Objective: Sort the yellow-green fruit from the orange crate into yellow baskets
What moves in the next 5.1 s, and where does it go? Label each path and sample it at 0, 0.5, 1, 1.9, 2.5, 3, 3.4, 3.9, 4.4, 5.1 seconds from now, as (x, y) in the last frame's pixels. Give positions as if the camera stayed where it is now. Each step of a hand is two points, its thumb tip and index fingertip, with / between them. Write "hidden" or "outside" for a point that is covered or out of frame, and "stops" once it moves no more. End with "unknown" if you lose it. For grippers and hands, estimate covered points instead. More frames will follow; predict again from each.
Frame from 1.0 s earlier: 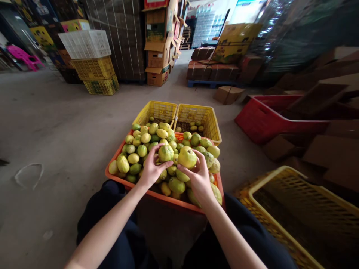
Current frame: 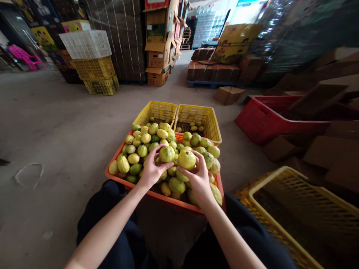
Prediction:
small ridged yellow-green fruit: (167, 154) (167, 154) (167, 154) (157, 157) (158, 158) (158, 158) (161, 159) (162, 153) (161, 161) (161, 164)
smooth oval yellow-green fruit: (187, 158) (187, 159) (187, 159) (188, 165) (186, 166) (185, 167) (185, 166) (186, 157) (191, 164) (196, 165)
left hand: (177, 163)/(166, 146) (177, 165)/(165, 146) (177, 165)/(165, 146) (154, 146)/(160, 150) (154, 148)/(160, 148) (154, 152)/(163, 149) (155, 154)/(165, 153) (171, 161)/(157, 147) (158, 151)/(167, 144) (157, 156)/(160, 150)
right hand: (176, 165)/(189, 152) (177, 166)/(189, 153) (177, 166)/(189, 153) (190, 153)/(187, 155) (187, 154)/(185, 155) (187, 158)/(179, 156) (186, 158)/(178, 158) (175, 167)/(191, 151) (195, 157)/(192, 152) (200, 153)/(197, 150)

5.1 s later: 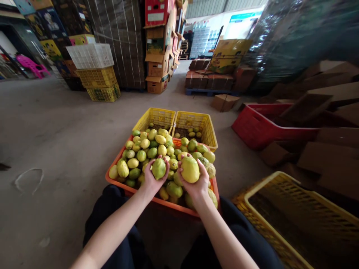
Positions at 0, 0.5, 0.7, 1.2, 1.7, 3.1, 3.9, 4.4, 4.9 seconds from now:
smooth oval yellow-green fruit: (190, 169) (207, 167) (207, 166) (178, 183) (192, 124) hidden hidden hidden hidden
tapered yellow fruit with green patch: hidden hidden hidden hidden hidden hidden (201, 168) (185, 169) (179, 169)
large bumpy scarred yellow fruit: hidden (159, 177) (159, 177) (159, 177) (159, 177) (159, 177) (159, 171) (152, 157) (161, 168)
right hand: (193, 158)/(190, 155) (213, 155)/(208, 151) (211, 155)/(208, 152) (178, 171)/(177, 171) (199, 122)/(194, 122) unknown

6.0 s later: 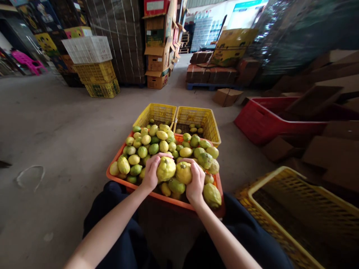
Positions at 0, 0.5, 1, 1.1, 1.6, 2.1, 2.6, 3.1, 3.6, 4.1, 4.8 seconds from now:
tapered yellow fruit with green patch: (184, 172) (180, 166) (182, 166) (183, 164) (185, 162) (189, 163) (190, 160) (190, 161) (189, 163) (192, 161) (193, 168)
large bumpy scarred yellow fruit: (166, 169) (164, 165) (165, 164) (166, 162) (162, 158) (160, 154) (159, 150) (164, 153) (159, 154) (160, 151) (155, 158)
left hand: (158, 154)/(170, 160) (158, 154)/(166, 155) (159, 154)/(166, 152) (159, 151)/(167, 151) (154, 148)/(167, 147) (153, 145)/(162, 144) (152, 144)/(163, 143) (155, 147)/(165, 143) (151, 145)/(163, 144) (150, 144)/(160, 141) (148, 141)/(157, 145)
right hand: (191, 161)/(180, 166) (181, 154)/(180, 161) (184, 156)/(181, 160) (183, 155)/(180, 158) (189, 154)/(183, 152) (191, 152)/(187, 154) (193, 151)/(191, 151) (195, 155)/(191, 152) (191, 153)/(188, 152) (194, 151)/(190, 151) (195, 151)/(191, 155)

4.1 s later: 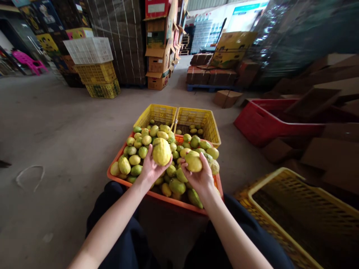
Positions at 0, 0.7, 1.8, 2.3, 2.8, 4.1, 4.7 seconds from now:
tapered yellow fruit with green patch: (193, 161) (194, 168) (190, 173) (190, 173) (190, 172) (169, 159) (159, 159)
large bumpy scarred yellow fruit: (162, 152) (157, 158) (166, 166) (164, 165) (163, 163) (161, 179) (177, 162)
left hand: (151, 144)/(161, 142) (150, 141)/(158, 146) (163, 155)/(165, 148) (164, 153)/(165, 154) (159, 150)/(167, 153) (162, 149)/(170, 150) (155, 144)/(161, 151)
right hand: (195, 151)/(191, 151) (196, 152)/(192, 156) (191, 157)/(189, 161) (192, 156)/(191, 159) (193, 156)/(185, 162) (155, 186)/(162, 167) (170, 170)/(178, 152)

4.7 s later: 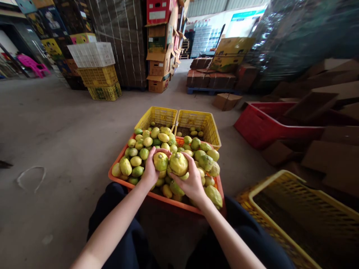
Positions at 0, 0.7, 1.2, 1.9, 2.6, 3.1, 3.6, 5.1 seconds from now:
tapered yellow fruit with green patch: (160, 161) (158, 163) (161, 163) (165, 159) (166, 152) (165, 147) (164, 145) (161, 155)
large bumpy scarred yellow fruit: (178, 164) (175, 170) (177, 167) (185, 166) (192, 158) (191, 152) (188, 153) (186, 158)
left hand: (157, 145)/(162, 152) (153, 147)/(159, 147) (158, 151)/(165, 150) (158, 152)/(168, 155) (177, 162)/(162, 147) (162, 147)/(160, 139) (157, 144)/(161, 141) (159, 147)/(163, 147)
right hand: (171, 171)/(179, 153) (169, 178)/(172, 159) (171, 175)/(176, 156) (186, 155)/(184, 157) (184, 163)/(195, 149) (193, 158)/(195, 152) (197, 156)/(190, 150) (188, 159)/(185, 149)

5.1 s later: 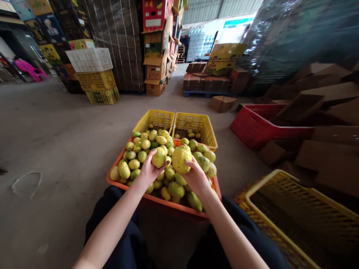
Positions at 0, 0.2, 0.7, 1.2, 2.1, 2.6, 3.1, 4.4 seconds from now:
large bumpy scarred yellow fruit: (182, 159) (185, 161) (189, 162) (185, 164) (184, 168) (187, 168) hidden (191, 162)
left hand: (157, 149)/(160, 149) (155, 148)/(161, 150) (157, 151)/(163, 149) (155, 153)/(162, 153) (152, 152)/(161, 151) (154, 151)/(164, 154) (170, 159)/(158, 146) (154, 152)/(163, 148)
right hand: (184, 160)/(181, 150) (185, 157)/(184, 153) (198, 151)/(189, 153) (190, 155)/(185, 155) (187, 162)/(179, 162) (190, 161)/(182, 162) unknown

